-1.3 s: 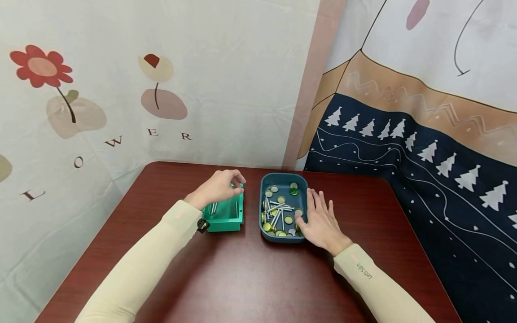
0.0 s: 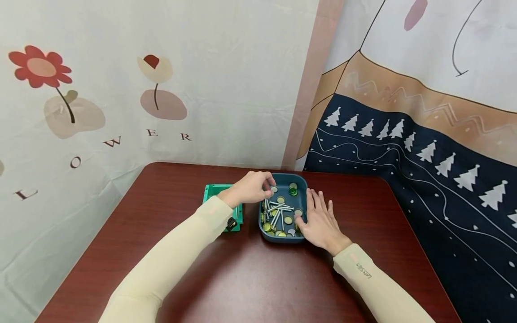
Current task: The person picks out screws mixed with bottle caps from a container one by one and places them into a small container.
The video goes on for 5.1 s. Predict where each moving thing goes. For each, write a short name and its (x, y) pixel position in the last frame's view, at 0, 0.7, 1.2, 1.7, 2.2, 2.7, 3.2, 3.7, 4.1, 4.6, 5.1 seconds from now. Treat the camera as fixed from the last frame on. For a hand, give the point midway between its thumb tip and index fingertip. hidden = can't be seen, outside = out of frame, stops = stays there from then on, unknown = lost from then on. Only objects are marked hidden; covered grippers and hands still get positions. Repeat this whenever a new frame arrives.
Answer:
long silver screw: (279, 205) (279, 205) (280, 207) (281, 208) (283, 210) (283, 207) (280, 203) (267, 198) (256, 197) (244, 194) (233, 191)
left hand: (267, 191) (281, 197) (279, 209) (276, 212) (273, 212) (278, 209) (278, 204) (267, 198) (254, 195) (242, 193) (232, 191)

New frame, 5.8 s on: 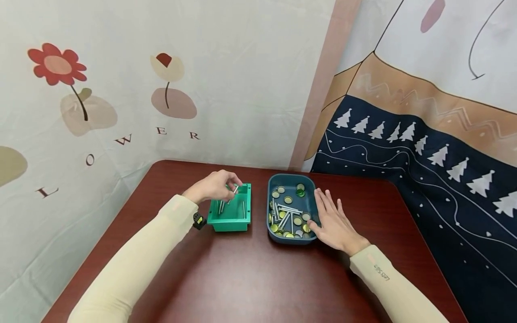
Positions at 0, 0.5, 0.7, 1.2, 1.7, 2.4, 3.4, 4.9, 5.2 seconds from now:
long silver screw: (232, 195) (229, 197) (231, 198) (243, 208) stops
left hand: (230, 192) (229, 195) (229, 196) (232, 193) (240, 185) (262, 186) (290, 201) (289, 214) (289, 213)

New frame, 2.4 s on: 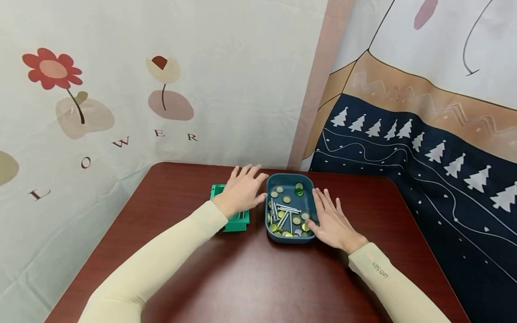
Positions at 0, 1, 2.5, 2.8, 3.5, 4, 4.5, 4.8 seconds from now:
left hand: (260, 186) (288, 200) (287, 214) (288, 213) (288, 210) (285, 212) stops

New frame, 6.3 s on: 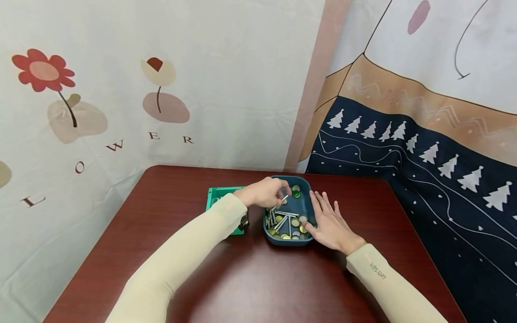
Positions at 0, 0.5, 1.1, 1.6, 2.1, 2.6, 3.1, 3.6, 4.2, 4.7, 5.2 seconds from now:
long silver screw: (280, 202) (273, 201) (259, 199) (245, 198) (235, 197) (227, 202) (235, 211) stops
left hand: (279, 200) (274, 199) (258, 195) (244, 194) (234, 194) (226, 198) (226, 199) (231, 186) (240, 179) (255, 184) (271, 196)

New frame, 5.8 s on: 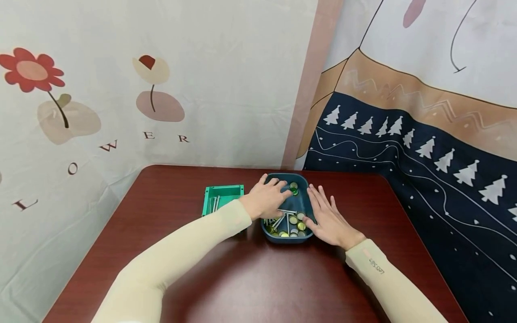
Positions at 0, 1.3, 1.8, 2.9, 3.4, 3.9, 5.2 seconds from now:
long silver screw: (286, 213) hidden hidden (284, 211) (281, 207) (277, 204) (262, 197)
left hand: (282, 204) (285, 212) (284, 210) (279, 212) (279, 207) (277, 203) (262, 193)

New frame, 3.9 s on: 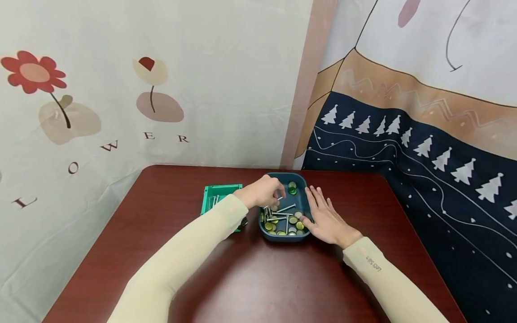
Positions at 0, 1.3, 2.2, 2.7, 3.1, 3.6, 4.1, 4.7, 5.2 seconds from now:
long silver screw: (275, 203) (260, 195) (242, 193) (233, 194) (225, 195) (220, 201) (223, 211) stops
left hand: (275, 202) (260, 192) (243, 189) (233, 188) (226, 189) (222, 194) (222, 199) (227, 189) (239, 188)

